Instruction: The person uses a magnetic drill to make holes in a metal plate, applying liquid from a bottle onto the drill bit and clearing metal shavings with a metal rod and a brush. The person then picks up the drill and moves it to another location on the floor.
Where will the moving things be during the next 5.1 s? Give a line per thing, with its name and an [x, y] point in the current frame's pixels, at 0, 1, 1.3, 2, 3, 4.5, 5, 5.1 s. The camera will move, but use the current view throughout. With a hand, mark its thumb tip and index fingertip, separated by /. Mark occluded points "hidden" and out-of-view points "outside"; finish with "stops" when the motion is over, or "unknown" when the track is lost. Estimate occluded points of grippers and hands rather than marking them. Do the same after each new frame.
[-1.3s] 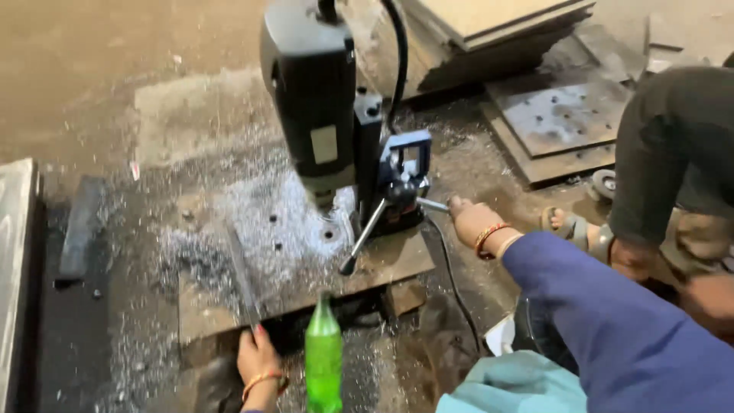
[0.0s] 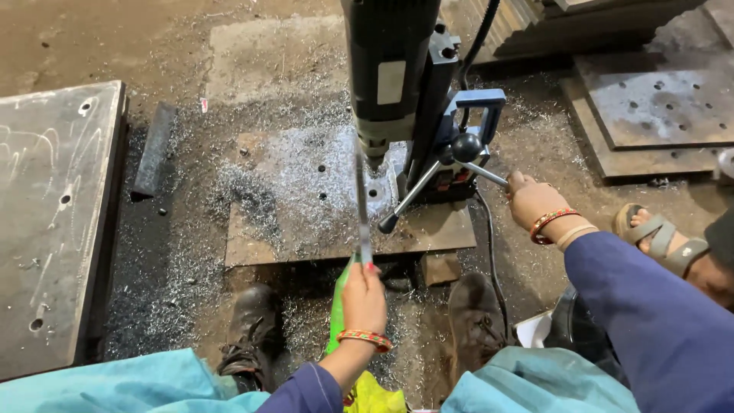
flat metal rod: [362, 209] [371, 218] [353, 238] [367, 231] [273, 236] [339, 235] [213, 223] [206, 226]
left hand: [368, 269]/[375, 276] [382, 274]/[386, 279] [369, 293]/[376, 300] [369, 293]/[370, 300] [278, 277]/[278, 288] [313, 246]/[312, 251] [228, 256]/[232, 261] [231, 255]/[214, 257]
right hand: [511, 196]/[517, 190] [515, 192]/[518, 187] [512, 192]/[517, 186] [514, 197]/[519, 193] [515, 196]/[519, 193] [517, 200]/[524, 196] [526, 204]/[532, 201] [527, 201]/[534, 197]

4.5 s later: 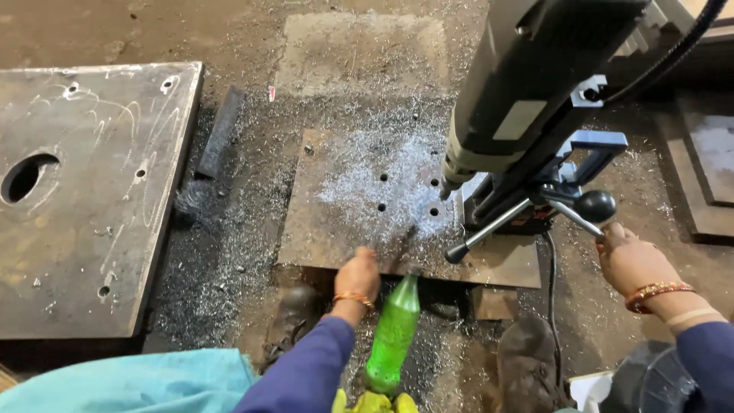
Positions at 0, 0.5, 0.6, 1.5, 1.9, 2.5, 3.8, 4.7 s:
magnetic drill: [537, 120] [537, 120] [537, 120] [537, 120] [512, 133] [502, 127] [495, 121] [487, 126]
flat metal rod: [396, 248] [268, 212] [262, 215] [261, 228] [261, 228] [261, 228] hidden hidden
left hand: [366, 253]/[362, 258] [277, 248]/[279, 253] [281, 248]/[264, 247] [483, 181]/[496, 181] [443, 196]/[452, 202] [430, 184]/[438, 157] [432, 179]/[429, 153] [508, 211]/[501, 221]
right hand: [602, 244]/[610, 240] [613, 250]/[618, 248] [615, 248]/[623, 245] outside [598, 180]/[596, 163] [589, 159]/[572, 167] [594, 177]/[583, 177] [614, 197]/[602, 203]

